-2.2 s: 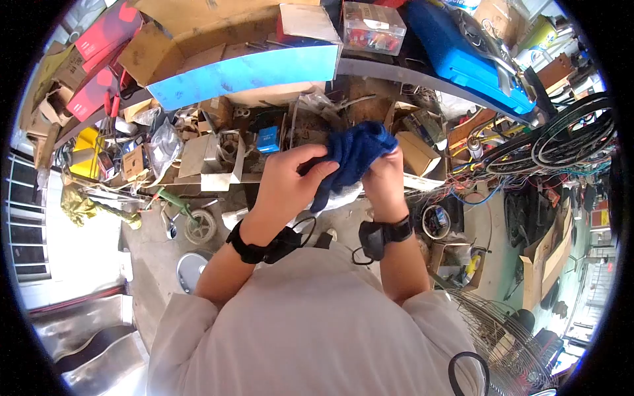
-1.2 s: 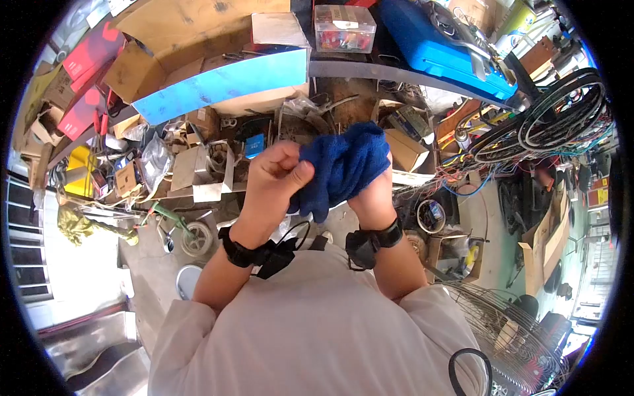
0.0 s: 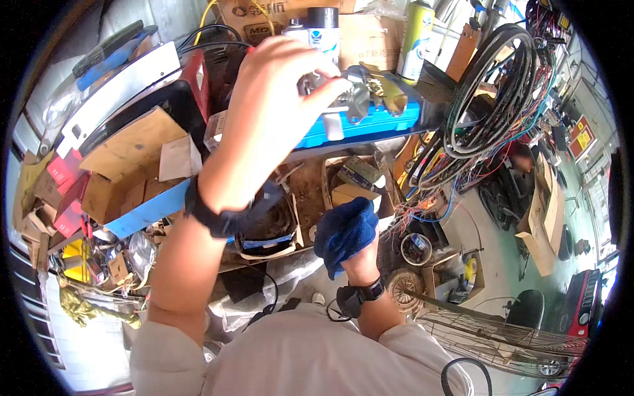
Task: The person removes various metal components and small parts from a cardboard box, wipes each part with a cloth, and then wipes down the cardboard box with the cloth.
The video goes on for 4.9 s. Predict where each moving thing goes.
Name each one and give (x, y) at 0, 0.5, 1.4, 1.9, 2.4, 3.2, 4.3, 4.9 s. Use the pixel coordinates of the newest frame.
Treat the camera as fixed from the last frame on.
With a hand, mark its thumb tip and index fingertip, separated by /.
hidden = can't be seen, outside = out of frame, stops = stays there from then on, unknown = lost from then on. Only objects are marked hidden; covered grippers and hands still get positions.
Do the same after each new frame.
blue cloth: (346, 231) (350, 227) (340, 211) (236, 247) (225, 232) (235, 238) (252, 229) (274, 239)
thin metal pin: hidden hidden hidden hidden (149, 206) (209, 222) hidden hidden
left hand: (337, 83)/(327, 71) (335, 82)/(326, 75) (138, 176)/(137, 167) (154, 187)/(154, 180) (134, 215)/(127, 211) (206, 243)/(189, 237) (222, 237)/(228, 230) (245, 254)/(247, 240)
right hand: (348, 218)/(347, 210) (367, 209)/(354, 202) (336, 226)/(323, 216) (218, 250)/(211, 234) (194, 237)/(189, 214) (221, 227)/(216, 212) (254, 217)/(253, 207) (263, 227)/(260, 221)

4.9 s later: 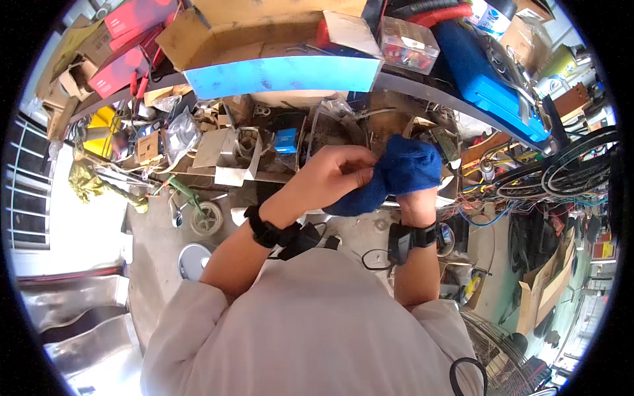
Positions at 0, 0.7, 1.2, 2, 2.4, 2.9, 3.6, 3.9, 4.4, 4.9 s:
blue cloth: (396, 173) (412, 158) (461, 188) (481, 208) (468, 193) (446, 190) (401, 192) (392, 195) (385, 178) (377, 150)
blue cardboard box: (275, 48) (275, 48) (275, 48) (275, 48) (275, 48) (303, 30) (278, 43) stops
thin metal pin: hidden (392, 156) (526, 101) hidden hidden hidden hidden hidden hidden hidden
thin metal pin: (328, 48) (328, 48) hidden hidden hidden hidden hidden hidden outside (351, 146)
left hand: (365, 177)/(373, 163) (377, 160)/(377, 141) (500, 91)/(505, 82) (518, 65)/(518, 59) (539, 8)/outside outside (282, 45)/(294, 34) (284, 53)/(293, 45) outside (345, 160)/(342, 147)
right hand: (390, 156)/(388, 148) (416, 148)/(418, 141) (472, 177)/(471, 159) (494, 197)/(488, 179) (487, 189)/(477, 165) (484, 186)/(465, 161) (452, 185)/(415, 157) (435, 188)/(395, 164) (412, 162)/(393, 138) (367, 151)/(367, 129)

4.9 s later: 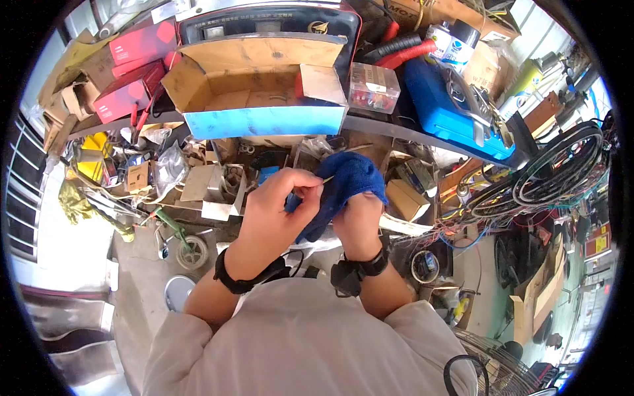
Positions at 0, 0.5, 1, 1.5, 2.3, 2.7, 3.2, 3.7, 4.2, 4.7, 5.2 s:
blue cloth: (345, 183) (348, 193) (342, 192) (348, 211) (438, 221) (444, 223) (445, 223) (429, 220) (373, 207) (367, 140) (329, 177)
blue cardboard box: (260, 93) (260, 93) (260, 93) (260, 93) (260, 93) (260, 93) (260, 93) (260, 93) (257, 103) (265, 106) (277, 96)
thin metal pin: (324, 181) (322, 165) (341, 161) (340, 177) (465, 174) (495, 103) (477, 95) hidden hidden hidden hidden
left hand: (317, 193)/(314, 182) (315, 191)/(311, 182) (319, 203)/(327, 190) (336, 184)/(333, 167) (451, 165)/(453, 153) (498, 91)/(495, 86) (471, 83)/(465, 73) (531, 108)/(532, 88) (265, 133)/(259, 121) (270, 147)/(268, 133) (281, 116)/(274, 99)
right hand: (336, 184)/(335, 166) (332, 187)/(335, 166) (335, 194)/(335, 176) (333, 213)/(333, 193) (438, 216)/(437, 208) (449, 219)/(449, 209) (449, 221)/(450, 209) (434, 216)/(435, 204) (376, 204)/(375, 190) (315, 144)/(368, 112) (378, 81)/(385, 102)

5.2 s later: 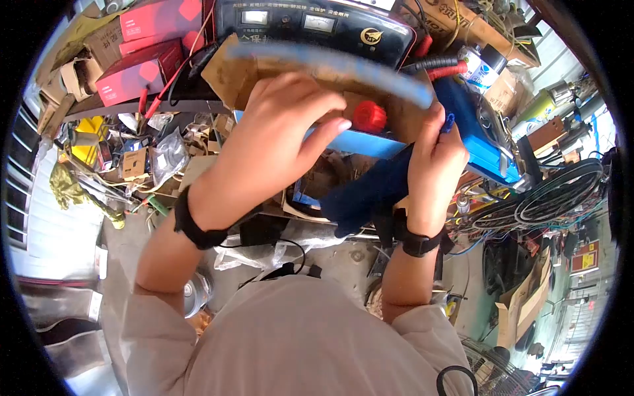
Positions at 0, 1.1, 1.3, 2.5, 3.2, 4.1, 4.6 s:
blue cloth: (371, 193) (382, 181) (403, 169) (404, 177) (392, 191) (390, 212) (373, 213)
blue cardboard box: (327, 101) (320, 93) (324, 87) (327, 106) stops
red knob with brass fitting: (369, 117) (347, 137) (358, 139) (326, 189) (373, 189) (363, 186) (366, 189)
left hand: (342, 129)/(337, 109) (349, 173)/(325, 108) (356, 171)/(340, 113) (334, 209)/(308, 171) (377, 201)/(375, 175) (363, 192)/(358, 177) (372, 200)/(369, 174)
right hand: (435, 107)/(432, 125) (431, 92)/(421, 103) (448, 108)/(428, 117) (387, 155)/(409, 152) (377, 200)/(387, 178) (419, 198)/(415, 182) (381, 197)/(388, 181)

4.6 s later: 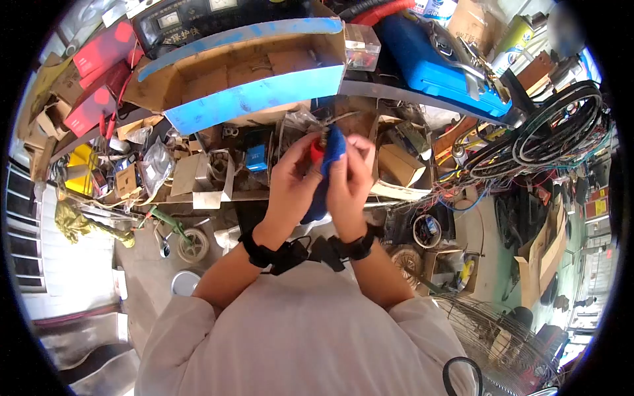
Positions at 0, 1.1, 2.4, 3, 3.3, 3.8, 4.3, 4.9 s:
blue cloth: (327, 173) (327, 182) (317, 185) (326, 188) (332, 190) (316, 188) (327, 194) (333, 195)
red knob with brass fitting: (318, 149) (311, 160) (301, 159) (304, 178) (309, 173) (292, 166) (298, 172) (303, 161)
left hand: (323, 159)/(317, 133) (315, 174)/(311, 140) (313, 176)/(305, 138) (317, 184)/(308, 148) (316, 183)/(307, 148) (309, 177)/(307, 147) (316, 191)/(310, 154) (294, 169)/(304, 144)
right hand: (332, 153)/(338, 135) (331, 155)/(326, 137) (321, 154)/(333, 133) (318, 155)/(327, 132) (335, 151)/(335, 133) (316, 165)/(324, 139) (327, 163)/(332, 133) (317, 164)/(333, 156)

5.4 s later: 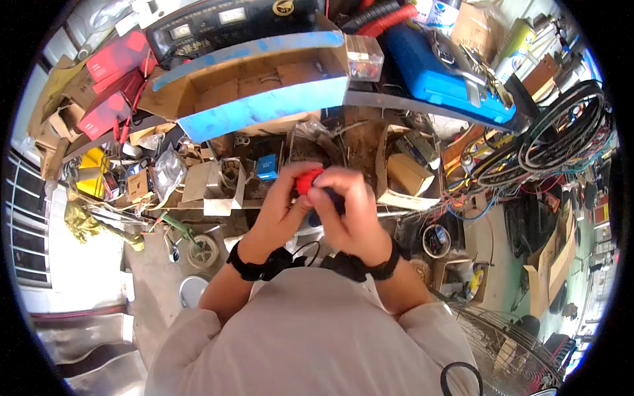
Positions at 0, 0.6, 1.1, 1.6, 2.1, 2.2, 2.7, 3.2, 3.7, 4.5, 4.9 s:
blue cloth: (329, 203) (380, 231) (486, 187) (469, 158) (483, 160) (485, 155) (444, 205) (442, 183) (366, 220) (373, 213) (364, 189)
blue cardboard box: (254, 87) (254, 87) (254, 87) (254, 87) (254, 87) (254, 87) (254, 87) (264, 73) (262, 71) (239, 92) (256, 140)
red knob with brass fitting: (308, 182) (362, 182) (535, 104) (507, 84) (505, 83) (508, 81) (492, 62) stops
flat metal plate with hole: (270, 77) (270, 77) (270, 77) (270, 77) (270, 77) hidden hidden hidden hidden (280, 126) hidden
left hand: (319, 198)/(313, 165) (372, 204)/(361, 136) (361, 199)/(362, 151) (350, 191)/(348, 153) (301, 160)/(300, 129) (267, 135)/(264, 104) (252, 88)/(266, 63) (254, 74)/(277, 69) (247, 76)/(249, 76) (256, 144)/(253, 139) (257, 117)/(256, 109)
right hand: (314, 192)/(321, 179) (365, 200)/(387, 155) (529, 104)/(543, 108) (505, 79)/(514, 87) (512, 81)/(514, 82) (520, 86)/(526, 85) (527, 138)/(531, 139) (507, 149)/(514, 149) (431, 164)/(447, 146) (380, 191)/(373, 172) (388, 159)/(384, 147)

